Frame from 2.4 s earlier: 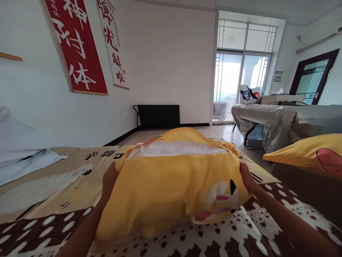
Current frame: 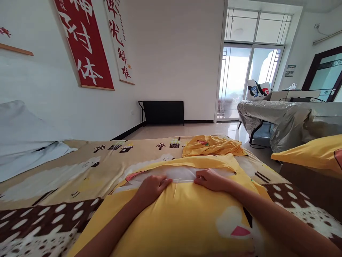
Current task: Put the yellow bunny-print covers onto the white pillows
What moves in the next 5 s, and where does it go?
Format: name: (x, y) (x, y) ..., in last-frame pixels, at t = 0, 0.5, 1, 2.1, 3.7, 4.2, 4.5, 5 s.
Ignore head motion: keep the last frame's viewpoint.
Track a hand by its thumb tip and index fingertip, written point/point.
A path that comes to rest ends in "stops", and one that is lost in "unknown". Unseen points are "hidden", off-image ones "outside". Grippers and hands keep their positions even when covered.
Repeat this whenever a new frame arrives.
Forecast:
yellow bunny-print pillow cover: (182, 211) (183, 211) (184, 206) (178, 189) (186, 203) (183, 192) (195, 192) (196, 188)
white pillow: (179, 174) (180, 171) (183, 167) (175, 146) (180, 177) (171, 173) (173, 175) (166, 184)
left hand: (171, 179)/(163, 188) (145, 185)/(143, 193) (151, 167)/(147, 158) (129, 129)/(126, 142) (149, 168)/(143, 180) (228, 189)/(226, 174) (233, 178)/(228, 174) (229, 177)/(226, 176)
right hand: (195, 181)/(201, 184) (219, 167)/(218, 162) (221, 161)/(222, 165) (217, 136)/(223, 142) (224, 175)/(228, 177) (221, 161)/(218, 160) (230, 157)/(225, 154) (231, 159)/(225, 154)

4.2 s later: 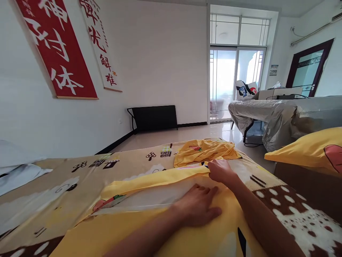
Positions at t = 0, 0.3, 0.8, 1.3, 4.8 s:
yellow bunny-print pillow cover: (171, 218) (185, 216) (187, 209) (187, 205) (172, 184)
white pillow: (155, 197) (158, 198) (151, 209) (153, 209) (193, 210)
left hand: (222, 210)/(220, 189) (227, 193)/(222, 187) (224, 190)/(221, 189) (224, 189)/(224, 188) (216, 171)/(219, 166)
right hand: (213, 173)/(211, 171) (223, 167)/(217, 164) (225, 168)/(218, 163) (217, 168)/(214, 164) (220, 165)/(214, 159)

